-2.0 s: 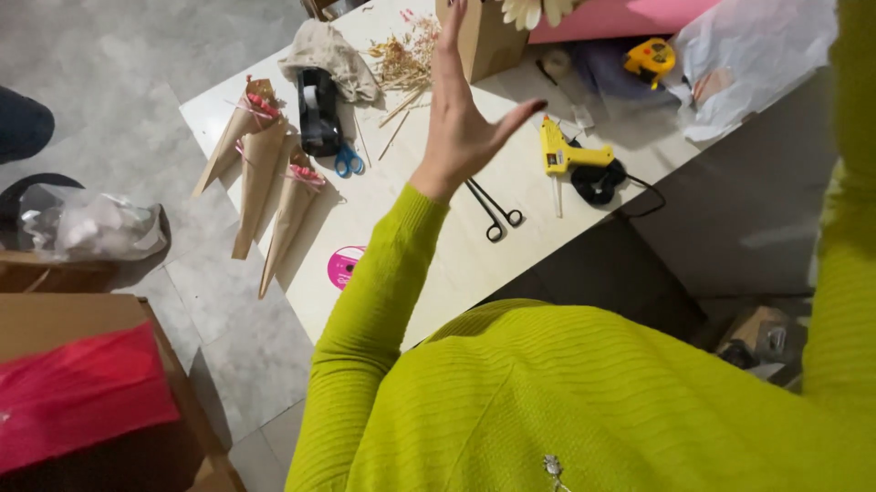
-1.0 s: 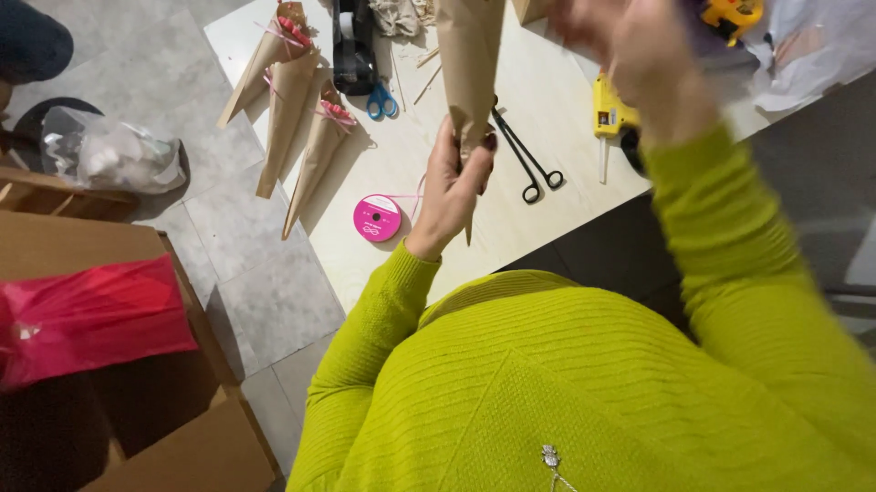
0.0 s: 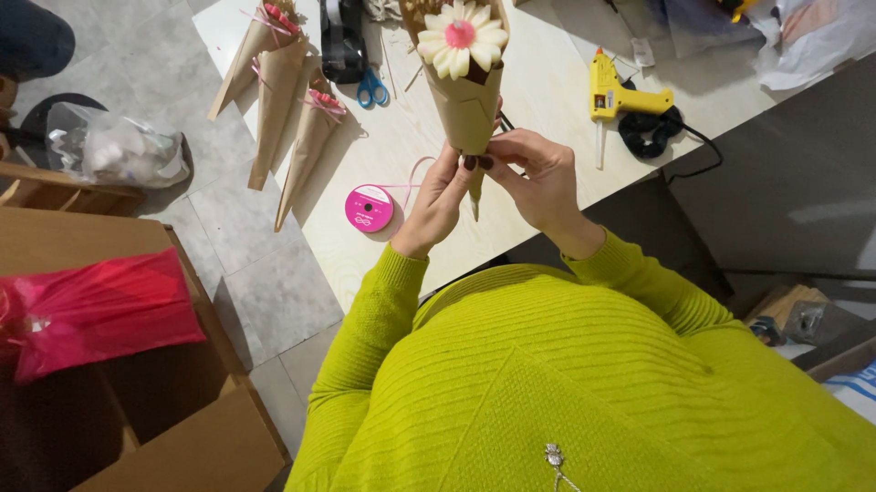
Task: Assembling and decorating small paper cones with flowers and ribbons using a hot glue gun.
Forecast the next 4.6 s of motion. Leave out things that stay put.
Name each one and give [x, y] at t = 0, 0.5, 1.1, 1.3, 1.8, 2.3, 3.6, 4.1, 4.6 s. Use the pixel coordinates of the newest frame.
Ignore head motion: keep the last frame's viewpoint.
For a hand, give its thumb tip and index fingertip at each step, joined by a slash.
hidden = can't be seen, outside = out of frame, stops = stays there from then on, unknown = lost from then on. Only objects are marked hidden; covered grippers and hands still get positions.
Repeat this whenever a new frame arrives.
paper cone with large white flower: [465, 93] [468, 91] [436, 99] [439, 97] [538, 72] outside outside stops
left hand: [472, 163]/[482, 121] [471, 165]/[479, 128] [479, 159]/[457, 119] [480, 161]/[458, 114] [474, 159]/[445, 98] [448, 163]/[442, 137] [384, 181]/[383, 163] [394, 171]/[394, 156] [488, 33]/outside
right hand: [487, 163]/[482, 144] [486, 164]/[480, 148] [468, 184]/[473, 168] [473, 183]/[476, 163] [537, 147]/[535, 125] [493, 9]/outside unknown

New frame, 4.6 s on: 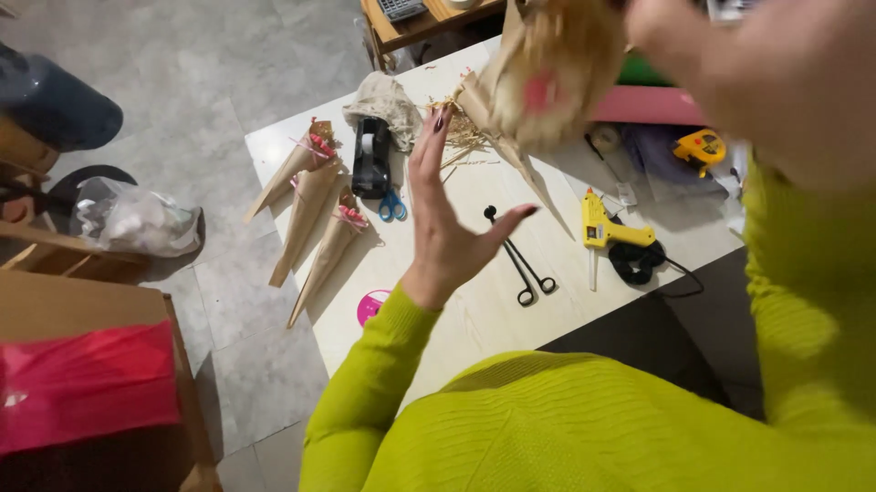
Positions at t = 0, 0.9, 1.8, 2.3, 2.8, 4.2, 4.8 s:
paper cone with white flower and dried sprigs: [550, 75] [464, 255] [437, 257] [436, 262] [441, 268] [439, 268] [424, 269]
left hand: [529, 199]/[447, 119] [484, 289]/[465, 251] [466, 279]/[436, 245] [469, 265]/[438, 246] [472, 278]/[442, 249] [470, 272]/[447, 254] [454, 266]/[440, 250]
right hand: [597, 19]/[607, 30] [517, 232]/[509, 212] [449, 330]/[470, 316] [465, 320]/[465, 323] [485, 295]/[494, 279] [470, 266]/[483, 246] [462, 322]/[471, 316]

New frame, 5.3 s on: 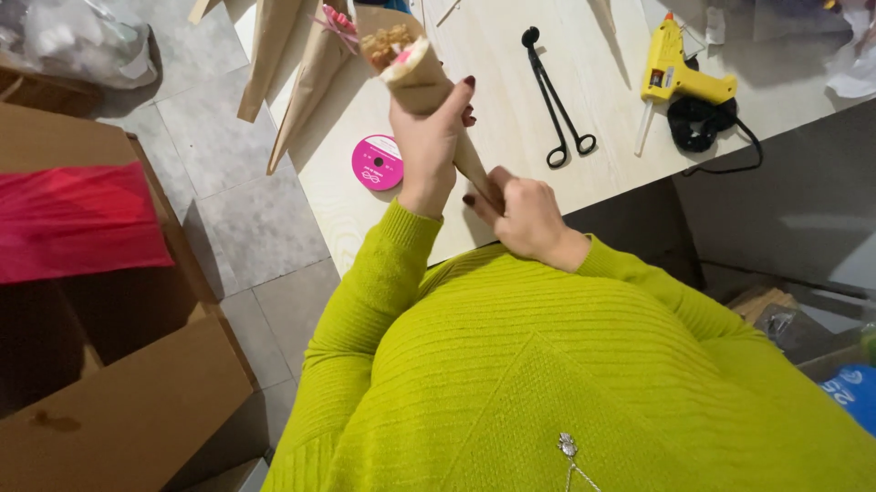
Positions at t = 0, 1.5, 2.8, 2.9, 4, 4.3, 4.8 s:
paper cone with white flower and dried sprigs: [424, 90] [445, 89] [496, 102] [495, 102] [479, 104] [474, 145] [474, 145]
pink ribbon spool: [378, 163] [378, 163] [378, 163] [378, 163] [378, 163] [378, 163] [350, 179]
thin pink ribbon strand: hidden hidden hidden hidden [422, 133] [422, 133] [401, 155]
left hand: [468, 84]/[441, 69] [478, 93]/[444, 64] [516, 122]/[497, 71] [516, 120]/[498, 72] [497, 111]/[425, 51] [407, 143]/[371, 87] [379, 196]/[354, 147]
right hand: [474, 195]/[493, 195] [485, 196]/[480, 167] [506, 82]/[513, 66] [510, 50]/[515, 45] [498, 119]/[492, 89] [509, 121]/[510, 84] [416, 154]/[420, 154]

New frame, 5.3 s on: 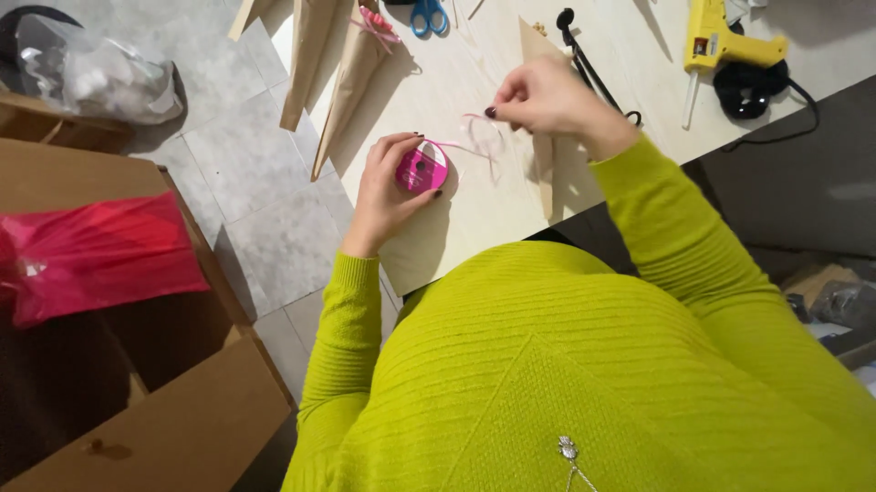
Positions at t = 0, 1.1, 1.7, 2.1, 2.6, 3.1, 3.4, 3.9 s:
pink ribbon spool: [422, 167] hidden [465, 180] stops
thin pink ribbon strand: [479, 137] [504, 163] [520, 138] [484, 198] [500, 169] [542, 162] [562, 146] [547, 153]
left hand: [435, 194]/[421, 141] [490, 119]/[516, 114] [410, 142]/[415, 144] [465, 164]/[464, 174] [419, 181]/[432, 163] [487, 158]/[494, 168] [491, 159]/[498, 169] [496, 168]/[504, 136]
right hand: [497, 115]/[500, 114] [535, 158]/[528, 155] [612, 131]/[597, 134] [490, 189]/[465, 168] [560, 165]/[550, 166] [564, 164]/[554, 163] [593, 138]/[583, 143] [558, 142]/[559, 128]

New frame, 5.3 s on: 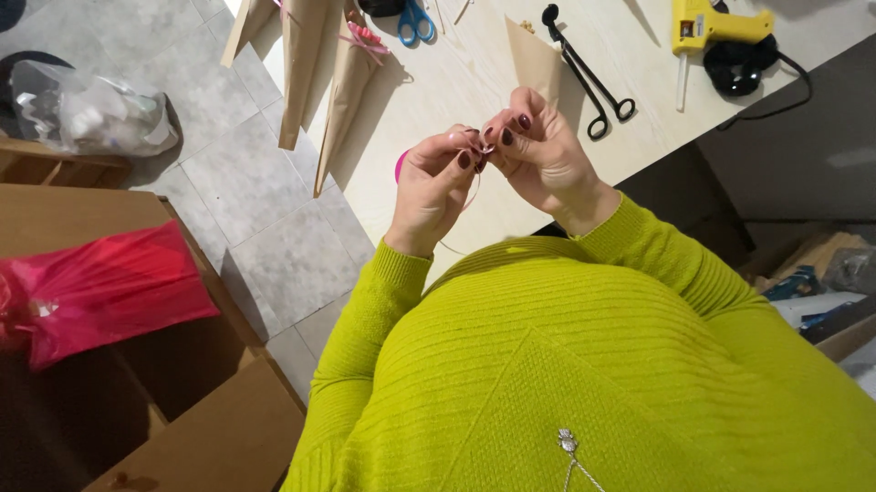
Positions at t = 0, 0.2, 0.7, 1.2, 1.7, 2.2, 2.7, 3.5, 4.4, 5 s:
thin pink ribbon strand: [483, 150] [480, 152] [475, 143] [468, 153] [478, 174] [478, 171] [480, 154] [481, 154] [498, 155] [496, 167]
left hand: [464, 162]/[466, 141] [470, 162]/[473, 152] [469, 154]/[469, 146] [464, 162]/[462, 156] [473, 175]/[483, 178] [475, 175]/[483, 174] [474, 160]/[470, 155] [474, 159]/[482, 147] [481, 173]/[462, 137] [480, 169]/[461, 130]
right hand: [507, 130]/[526, 127] [505, 133]/[520, 120] [489, 139]/[481, 125] [482, 161]/[472, 145] [494, 173]/[488, 167] [493, 167]/[490, 163] [492, 155]/[481, 148] [492, 154]/[490, 148] [503, 173]/[509, 168] [511, 183]/[505, 177]

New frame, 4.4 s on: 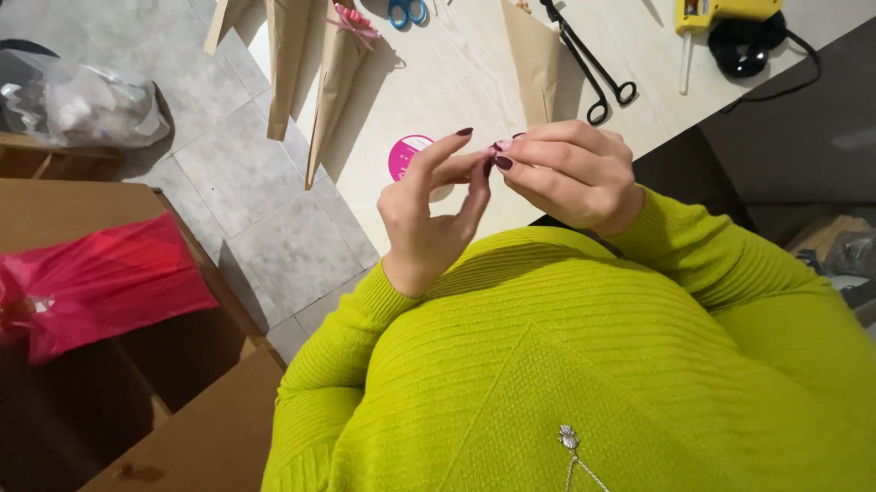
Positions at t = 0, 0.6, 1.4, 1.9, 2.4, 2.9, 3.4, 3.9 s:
thin pink ribbon strand: [497, 148] [495, 160] [486, 153] [484, 149] [508, 134] [492, 129] [500, 148] [568, 144]
left hand: [480, 167]/[460, 129] [479, 162]/[460, 122] [478, 155]/[489, 139] [474, 155]/[480, 150] [479, 165]/[487, 164] [456, 150]/[467, 153] [423, 157]/[429, 156] [542, 154]/[552, 166]
right hand: [502, 166]/[509, 162] [511, 177]/[505, 171] [502, 153]/[508, 144] [506, 136]/[508, 123] [531, 106]/[531, 97] [528, 136]/[520, 123] [571, 167]/[559, 166] [604, 144]/[596, 146]

